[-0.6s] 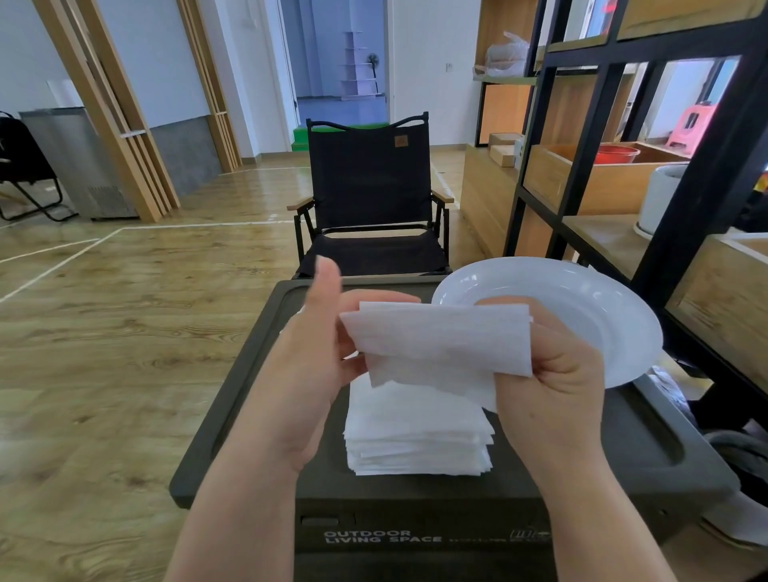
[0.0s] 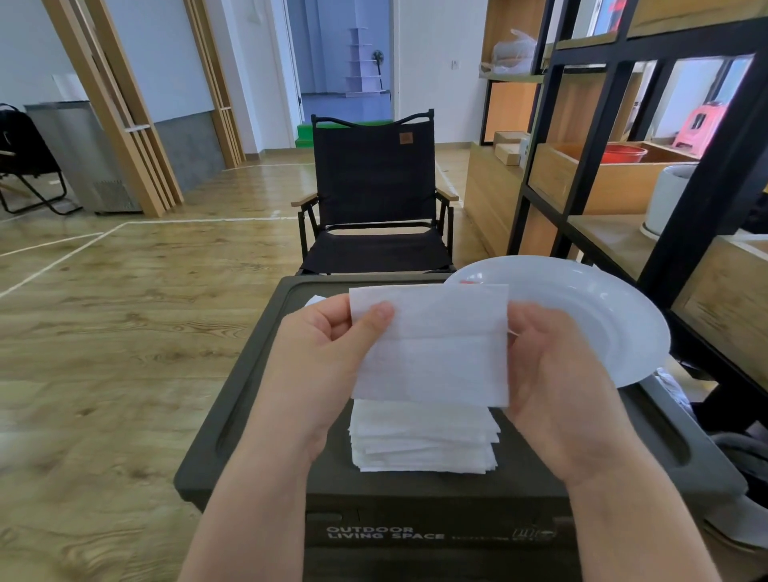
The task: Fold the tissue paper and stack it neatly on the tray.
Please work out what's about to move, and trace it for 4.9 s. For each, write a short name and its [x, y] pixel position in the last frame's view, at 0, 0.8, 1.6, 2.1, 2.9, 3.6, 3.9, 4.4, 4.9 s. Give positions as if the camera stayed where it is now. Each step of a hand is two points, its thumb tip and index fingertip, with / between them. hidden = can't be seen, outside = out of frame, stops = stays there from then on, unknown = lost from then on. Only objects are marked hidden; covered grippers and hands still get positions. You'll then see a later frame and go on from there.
white folded tissue: [431, 343] [417, 392] [417, 391] [417, 391] hidden hidden hidden hidden hidden
white folded tissue: [316, 301] [316, 301] [337, 326] [374, 300] [416, 354] [415, 390] [412, 408] stops
white folded tissue: hidden hidden hidden [331, 324] [331, 324] [331, 324] [339, 333] [421, 353] [440, 334]
left hand: [388, 305]/[400, 300] [376, 357]/[354, 386] [333, 347]/[340, 332] [353, 319]/[351, 284] [366, 322]/[376, 332] [363, 362]/[350, 389] [341, 356]/[336, 341] [399, 338]/[404, 339] [400, 323]/[405, 315]
right hand: [501, 292]/[470, 279] [455, 361]/[482, 396] [527, 307]/[508, 346] [423, 343]/[442, 286] [469, 332]/[465, 344] [464, 377]/[483, 373] [466, 339]/[487, 344] [403, 356]/[412, 298] [479, 310]/[460, 316]

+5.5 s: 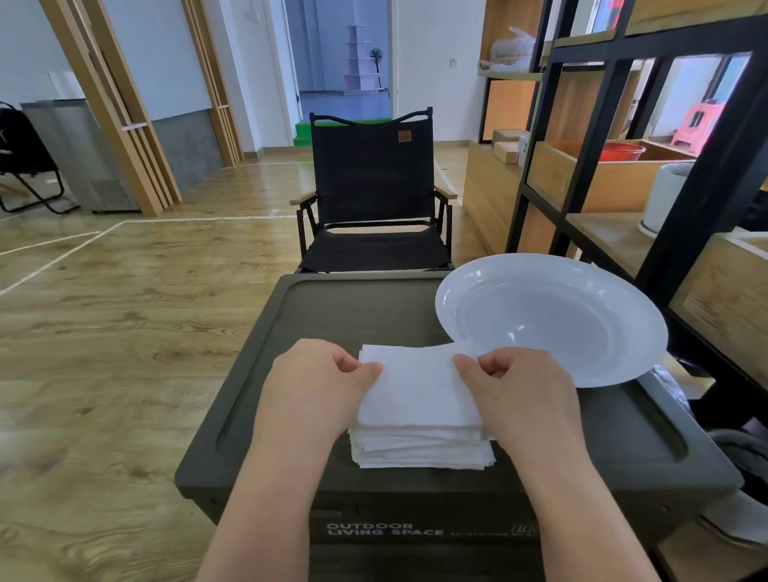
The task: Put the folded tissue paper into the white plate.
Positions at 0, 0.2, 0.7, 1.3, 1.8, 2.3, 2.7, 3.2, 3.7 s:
stack of white tissues: [421, 432] [421, 432] [421, 432] [419, 410] [425, 404] [406, 357] [458, 336] [555, 291] [557, 293]
white folded tissue: [416, 384] [415, 388] [417, 390] [417, 382] [425, 376] [399, 342] [445, 328] [541, 284] [543, 286]
left hand: [376, 353]/[367, 381] [375, 362]/[361, 387] [390, 365]/[346, 423] [393, 352]/[376, 395] [414, 358]/[381, 370] [379, 338]/[388, 343] [404, 302]/[422, 313] [508, 265]/[503, 284] [493, 257]/[478, 257]
right hand: [463, 346]/[469, 378] [460, 352]/[468, 373] [461, 384]/[499, 422] [455, 393]/[483, 427] [458, 392]/[483, 422] [441, 349]/[431, 350] [485, 319]/[494, 296] [582, 288]/[578, 291] [601, 279]/[620, 270]

